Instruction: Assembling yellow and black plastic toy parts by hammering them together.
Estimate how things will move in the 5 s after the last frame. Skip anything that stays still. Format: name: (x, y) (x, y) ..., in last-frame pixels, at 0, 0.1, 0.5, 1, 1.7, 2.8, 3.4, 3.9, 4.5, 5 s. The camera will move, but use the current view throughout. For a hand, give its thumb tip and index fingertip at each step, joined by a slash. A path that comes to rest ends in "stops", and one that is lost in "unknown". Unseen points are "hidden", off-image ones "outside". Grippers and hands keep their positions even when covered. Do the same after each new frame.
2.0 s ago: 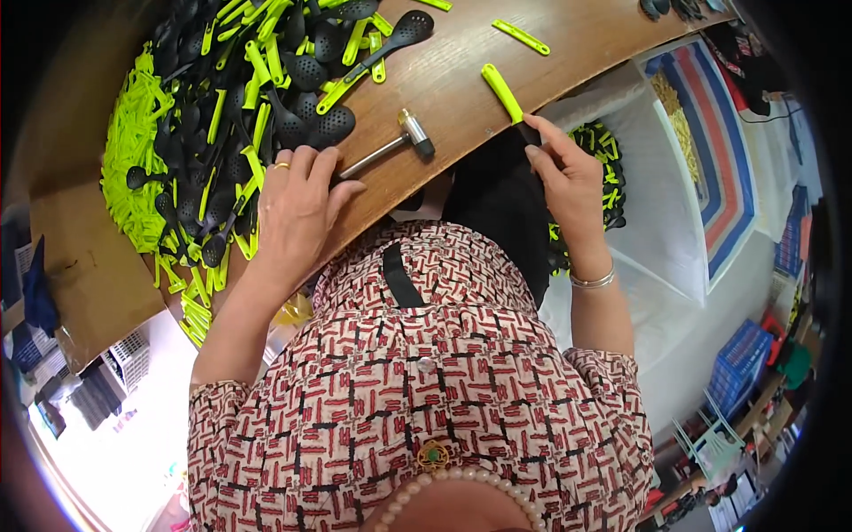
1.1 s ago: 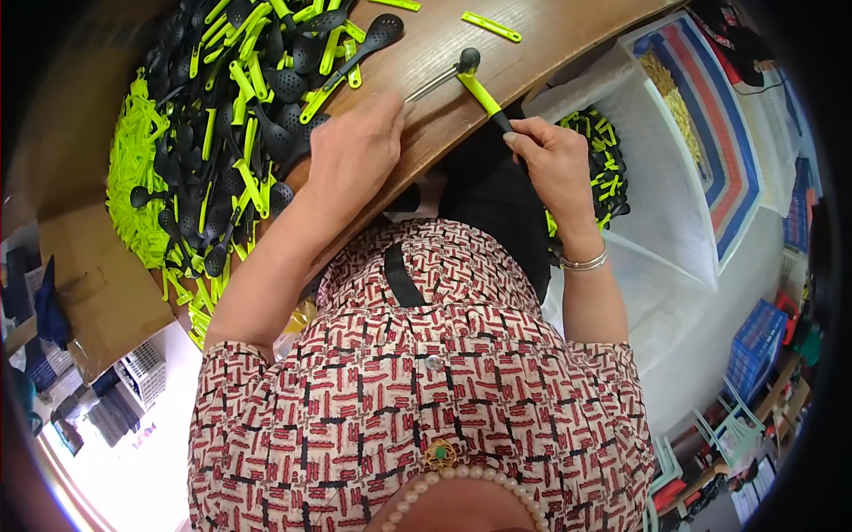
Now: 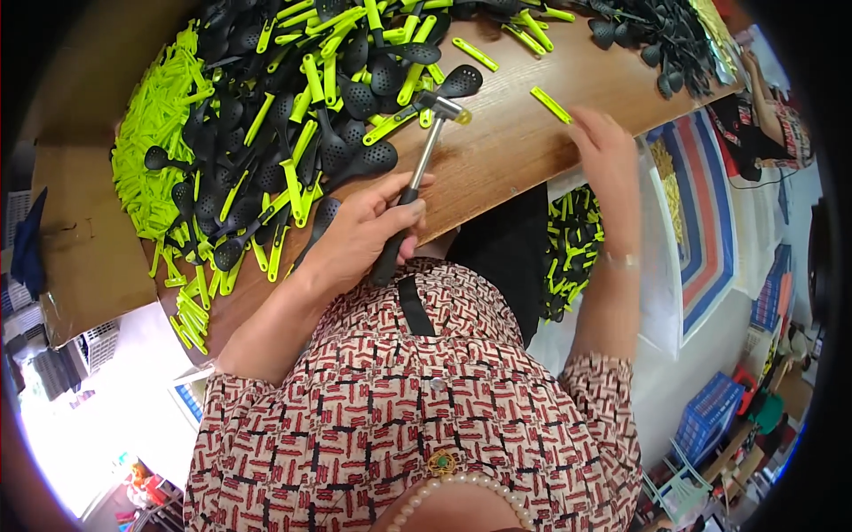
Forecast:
small mallet with black grip: (415, 184) (412, 183) (406, 194) (378, 177) (383, 175) (495, 184) (424, 189) (390, 207) stops
black toy utensil with yellow handle: hidden hidden hidden (459, 54) (534, 137) (540, 186) (597, 230) hidden hidden hidden
black slotted spoon with yellow handle: hidden hidden hidden hidden (490, 100) (490, 100) (490, 100) (415, 127) (427, 135) (427, 135)
left hand: (426, 207)/(437, 185) (417, 210)/(426, 185) (402, 222)/(397, 184) (373, 206)/(370, 170) (372, 207)/(373, 181) (448, 206)/(490, 179) (392, 211)/(414, 186) (362, 236)/(388, 202) (371, 237)/(394, 202) (375, 225)/(392, 200)
right hand: (577, 127)/(578, 117) (549, 73)/(551, 66) (503, 55)/(516, 53) (441, 53)/(453, 34) (570, 162)/(561, 155) (563, 213)/(558, 203) (611, 244)/(612, 234) (438, 77)/(449, 51) outside (547, 8)/outside

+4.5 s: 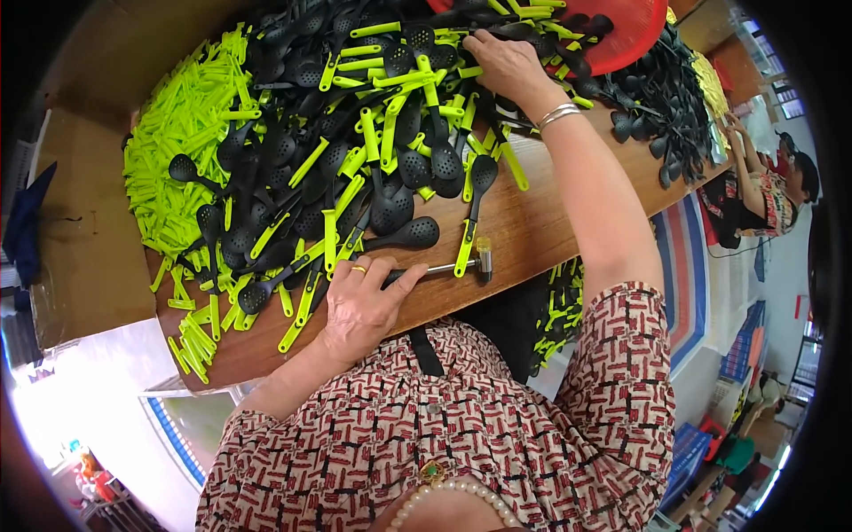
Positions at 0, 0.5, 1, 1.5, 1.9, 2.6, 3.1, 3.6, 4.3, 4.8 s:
small mallet with black grip: (423, 271) (422, 265) (454, 252) (488, 261) (470, 243) (461, 271) (469, 263) (496, 264) (462, 249) (449, 259)
black toy utensil with yellow handle: (477, 51) (567, 81) (532, 268) (521, 264) (524, 267) hidden hidden hidden hidden hidden
black toy skimmer with yellow handle: hidden (541, 136) (541, 136) (541, 136) (541, 136) (540, 138) (553, 272) (551, 267) (550, 270) hidden
left hand: (394, 292)/(422, 265) (397, 281)/(419, 262) (428, 273)/(443, 250) (439, 283)/(484, 265) (428, 263)/(464, 244) (428, 283)/(461, 268) (444, 276)/(464, 258) (456, 277)/(495, 259) (429, 264)/(462, 248) (429, 273)/(446, 256)
right hand: (488, 64)/(470, 39) (573, 93)/(579, 72) (546, 282)/(536, 272) (529, 280)/(521, 272) (538, 283)/(529, 274) (524, 114)/(537, 119) (557, 260)/(545, 262) (548, 252)/(534, 255) (548, 254)/(533, 258) (586, 269)/(581, 286)

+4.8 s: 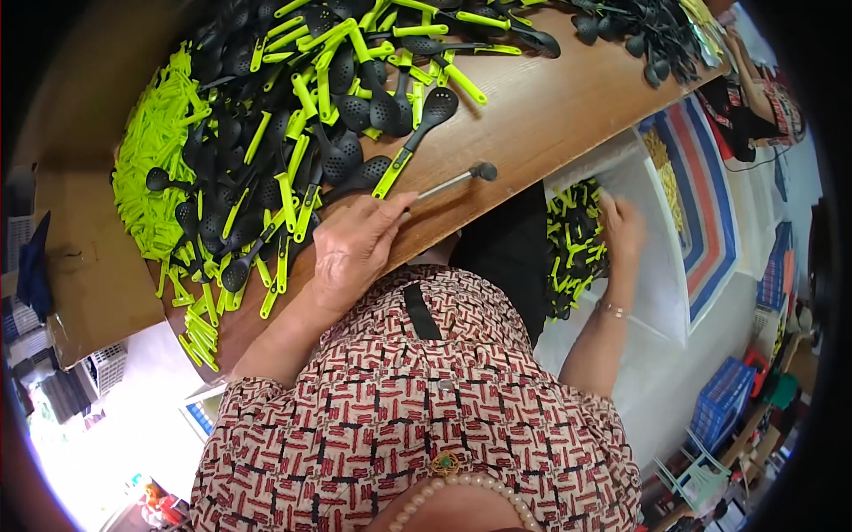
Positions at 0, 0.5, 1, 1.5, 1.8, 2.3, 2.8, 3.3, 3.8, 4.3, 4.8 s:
small mallet with black grip: (417, 197) (419, 216) (425, 199) (437, 194) (459, 188) (474, 186) (482, 181) (451, 164) (433, 195) (427, 205) (443, 179)
black toy spoon with yellow handle: (449, 68) (461, 67) (494, 52) (575, 187) (571, 181) (556, 184) (550, 178) (552, 186) hidden hidden hidden
black toy utensil with yellow handle: (509, 25) (509, 25) (509, 25) (509, 25) (509, 25) (509, 25) (509, 25) (509, 25) (509, 25) (513, 21) (570, 161)
left hand: (400, 218)/(412, 193) (407, 230)/(417, 207) (411, 213)/(417, 193) (418, 206)/(427, 185) (441, 202)/(450, 182) (456, 201)/(468, 178) (459, 196)/(473, 175) (425, 180)/(442, 157) (419, 212)/(426, 187) (412, 221)/(417, 198) (429, 204)/(429, 183)
right hand: (593, 190)/(593, 212) (459, 72)/(463, 68) (507, 64)/(487, 44) (567, 178)/(559, 172) (560, 172)/(559, 166) (562, 195)/(569, 182) (550, 188)/(557, 182) (559, 196)/(564, 191) (651, 179)/(671, 180) (517, 21)/(521, 12) (565, 156)/(565, 171)

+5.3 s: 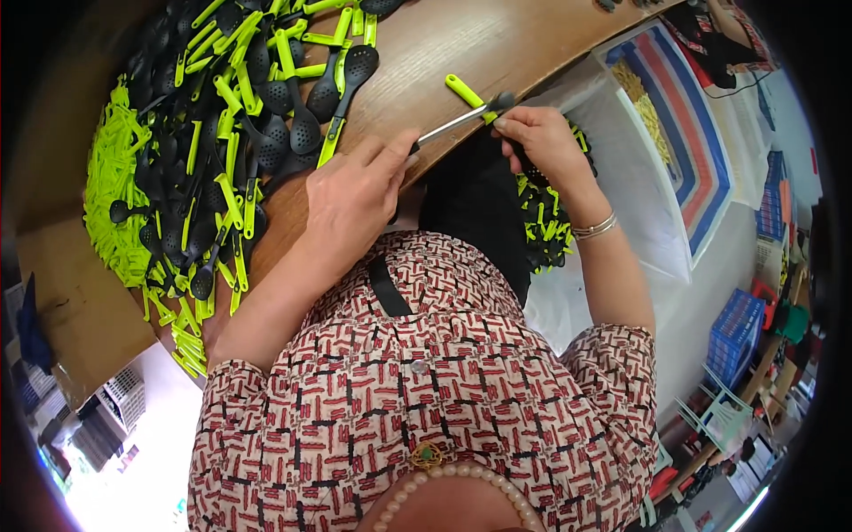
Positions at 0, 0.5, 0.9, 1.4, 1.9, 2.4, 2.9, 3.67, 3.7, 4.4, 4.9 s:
small mallet with black grip: (423, 140) (392, 124) (388, 161) (369, 159) (422, 130) (392, 113) (393, 124) (378, 132) (378, 134) (375, 155) (446, 128)
black toy utensil with yellow handle: hidden hidden hidden (469, 3) (498, 114) (503, 118) (517, 125) (556, 154) (560, 160) hidden hidden
black toy utensil with yellow handle: hidden hidden hidden hidden hidden hidden hidden hidden hidden outside (503, 123)
left hand: (396, 160)/(412, 128) (370, 149)/(383, 116) (372, 187)/(376, 153) (356, 187)/(355, 156) (400, 155)/(411, 124) (372, 141)/(382, 108) (374, 147)/(381, 117) (359, 155)/(366, 125) (360, 159)/(365, 130) (360, 178)/(363, 151) (412, 164)/(435, 126)
right hand: (496, 122)/(495, 139) (511, 129)/(515, 147) (471, 13)/(475, 5) (497, 24)/(482, 10) (522, 141)/(508, 112) (522, 141)/(511, 113) (526, 150)/(522, 128) (568, 166)/(574, 146) (575, 156)/(581, 138) outside (507, 142)/(508, 143)

